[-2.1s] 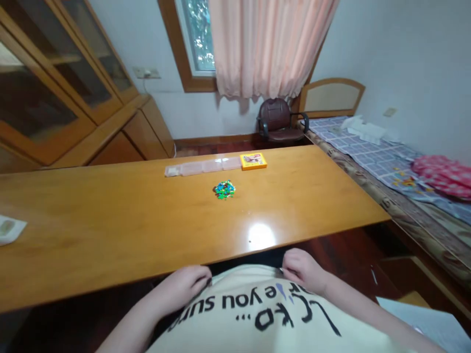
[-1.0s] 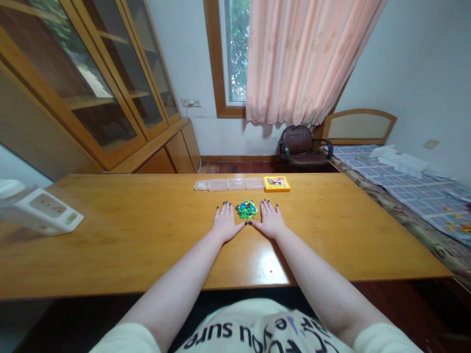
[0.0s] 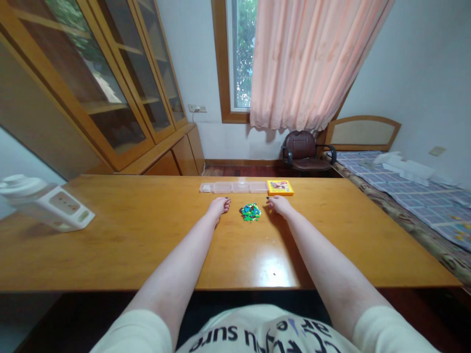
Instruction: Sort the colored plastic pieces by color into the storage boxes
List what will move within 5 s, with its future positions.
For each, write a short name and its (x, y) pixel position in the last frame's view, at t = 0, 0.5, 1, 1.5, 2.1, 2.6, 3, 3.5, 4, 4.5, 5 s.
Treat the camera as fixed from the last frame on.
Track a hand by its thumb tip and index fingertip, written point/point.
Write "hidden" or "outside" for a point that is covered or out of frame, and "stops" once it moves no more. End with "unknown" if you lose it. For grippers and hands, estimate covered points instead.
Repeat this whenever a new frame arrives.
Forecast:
left hand: (227, 197)/(230, 199) (251, 211)/(253, 200) (253, 213)/(256, 205) (255, 215)/(260, 210) (233, 209)/(240, 213) (236, 207)/(244, 204) (236, 207)/(242, 212) (234, 209)/(237, 215) (233, 208)/(243, 206) (231, 207)/(237, 209) (234, 207)/(242, 205)
right hand: (268, 199)/(267, 203) (261, 203)/(256, 200) (265, 201)/(260, 198) (263, 204)/(257, 205) (260, 203)/(255, 202) (252, 209)/(247, 205) (249, 213)/(245, 211) (252, 206)/(248, 202) (257, 199)/(253, 202) (256, 199)/(253, 204) (255, 201)/(252, 207)

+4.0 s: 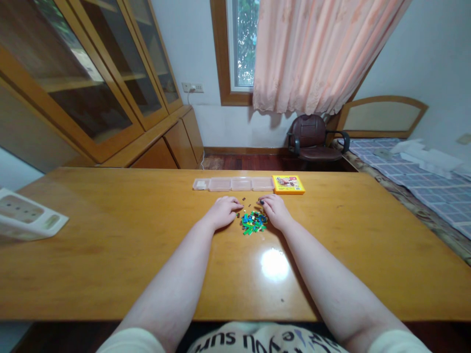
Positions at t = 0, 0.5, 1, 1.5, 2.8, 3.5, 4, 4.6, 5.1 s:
left hand: (233, 212)/(245, 209) (230, 210)/(238, 213) (233, 211)/(243, 207) (237, 211)/(246, 213) (241, 213)/(251, 211) (240, 213)/(247, 218) (238, 211)/(244, 214) (239, 212)/(246, 213) (240, 215)/(249, 219)
right hand: (262, 202)/(257, 204) (261, 202)/(257, 206) (259, 205)/(256, 211) (259, 206)/(256, 212) (259, 205)/(256, 210) (256, 210)/(253, 214) (252, 218)/(247, 218) (261, 205)/(257, 208) (259, 207)/(255, 210)

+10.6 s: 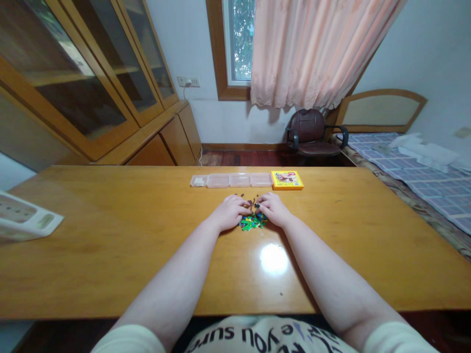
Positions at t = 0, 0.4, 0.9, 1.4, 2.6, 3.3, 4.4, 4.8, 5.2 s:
left hand: (243, 214)/(252, 215) (241, 210)/(249, 213) (243, 214)/(253, 215) (244, 215)/(251, 218) (243, 214)/(253, 217) (238, 206)/(246, 204) (234, 214)/(236, 213) stops
right hand: (256, 206)/(255, 214) (254, 207)/(252, 213) (258, 203)/(257, 214) (257, 204)/(255, 213) (257, 202)/(255, 207) (262, 198)/(260, 204) (260, 202)/(258, 211) stops

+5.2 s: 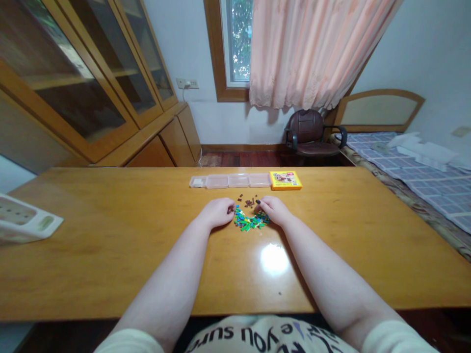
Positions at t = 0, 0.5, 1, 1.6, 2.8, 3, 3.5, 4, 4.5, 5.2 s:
left hand: (233, 213)/(233, 214) (223, 210)/(224, 209) (232, 206)/(233, 207) (232, 209)/(236, 206) (231, 220)/(239, 212) (234, 227)/(242, 215) (237, 232)/(242, 214) (235, 237)/(239, 217) (232, 237)/(234, 214) (229, 240)/(236, 222)
right hand: (258, 203)/(256, 211) (258, 202)/(256, 211) (258, 203)/(256, 211) (258, 202)/(256, 211) (258, 202)/(256, 211) (258, 202)/(255, 211) (258, 202)/(255, 211) (258, 202)/(256, 211) (256, 203)/(255, 211) (243, 222)/(238, 217)

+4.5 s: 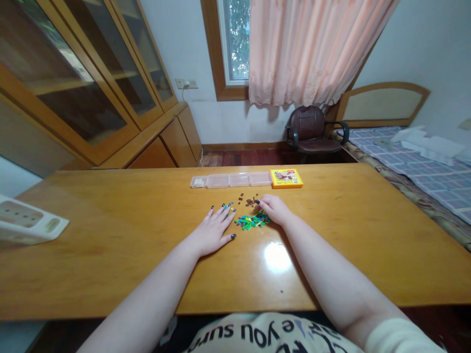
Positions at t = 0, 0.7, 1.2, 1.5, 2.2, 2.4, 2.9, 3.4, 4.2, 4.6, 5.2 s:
left hand: (234, 236)/(236, 213) (231, 239)/(237, 221) (228, 230)/(232, 217) (229, 230)/(233, 222) (229, 230)/(233, 217) (231, 231)/(234, 220) (233, 226)/(239, 214) (227, 225)/(239, 219) (243, 234)/(248, 218) (247, 238)/(253, 219) (241, 231)/(246, 221)
right hand: (257, 202)/(256, 210) (245, 221)/(239, 216) (247, 218)/(242, 215) (246, 221)/(242, 220) (246, 220)/(242, 218) (246, 221)/(242, 218) (245, 225)/(240, 221) (252, 209)/(247, 211) (257, 203)/(256, 212) stops

